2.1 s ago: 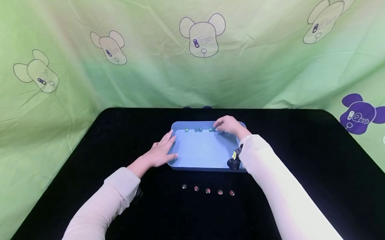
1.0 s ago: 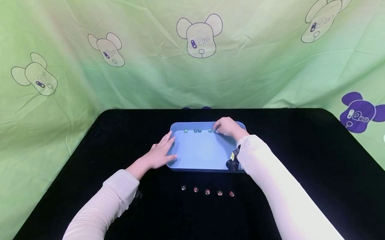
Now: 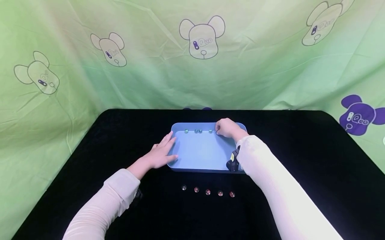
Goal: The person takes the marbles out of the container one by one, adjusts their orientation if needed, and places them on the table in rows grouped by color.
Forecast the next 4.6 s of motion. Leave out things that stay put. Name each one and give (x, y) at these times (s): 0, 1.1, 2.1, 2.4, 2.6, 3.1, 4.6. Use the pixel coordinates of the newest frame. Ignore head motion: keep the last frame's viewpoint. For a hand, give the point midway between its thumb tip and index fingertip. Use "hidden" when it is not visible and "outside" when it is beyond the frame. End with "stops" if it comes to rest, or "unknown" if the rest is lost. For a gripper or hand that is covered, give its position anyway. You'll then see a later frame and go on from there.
green glass marble: (217, 133) (216, 128) (213, 134) (213, 135) (213, 137) (213, 141) (203, 165)
right hand: (228, 133) (226, 128) (224, 134) (224, 135) (224, 137) (225, 142) (214, 165)

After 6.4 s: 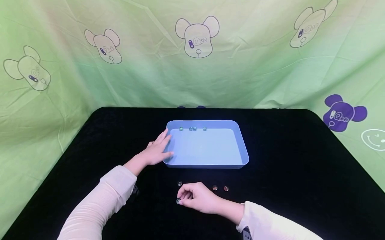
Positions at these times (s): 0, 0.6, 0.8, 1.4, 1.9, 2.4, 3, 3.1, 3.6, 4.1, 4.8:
right hand: (189, 201) (189, 203) (189, 203) (191, 200) (192, 187) (196, 165) (204, 145) (205, 142) (209, 133) (214, 126) (217, 121)

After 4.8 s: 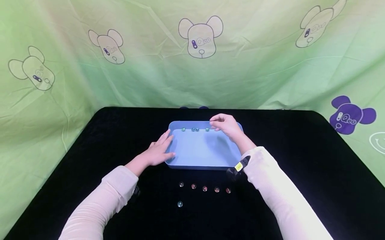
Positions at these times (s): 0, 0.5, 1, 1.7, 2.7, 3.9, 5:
right hand: (220, 122) (220, 121) (219, 123) (219, 128) stops

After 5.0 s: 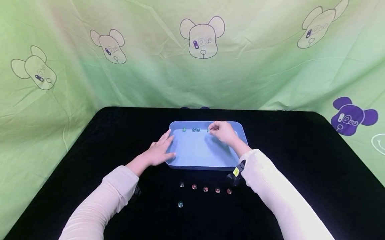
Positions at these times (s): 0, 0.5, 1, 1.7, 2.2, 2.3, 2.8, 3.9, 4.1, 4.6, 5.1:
green glass marble: (209, 131) (205, 135) (203, 140) (200, 158) (199, 180) (198, 183) (195, 199) (195, 205) stops
right hand: (219, 131) (215, 134) (213, 140) (210, 159) (208, 181) (208, 185) (205, 200) (204, 206) (204, 206) (205, 206) (208, 191)

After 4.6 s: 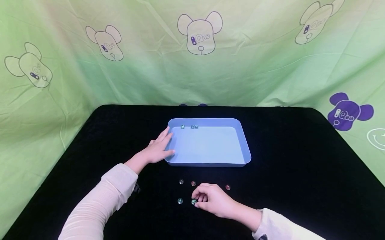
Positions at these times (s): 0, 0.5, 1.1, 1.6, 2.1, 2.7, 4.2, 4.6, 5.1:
right hand: (204, 202) (207, 187) (210, 158) (210, 143) (211, 132) (210, 122) (207, 125) stops

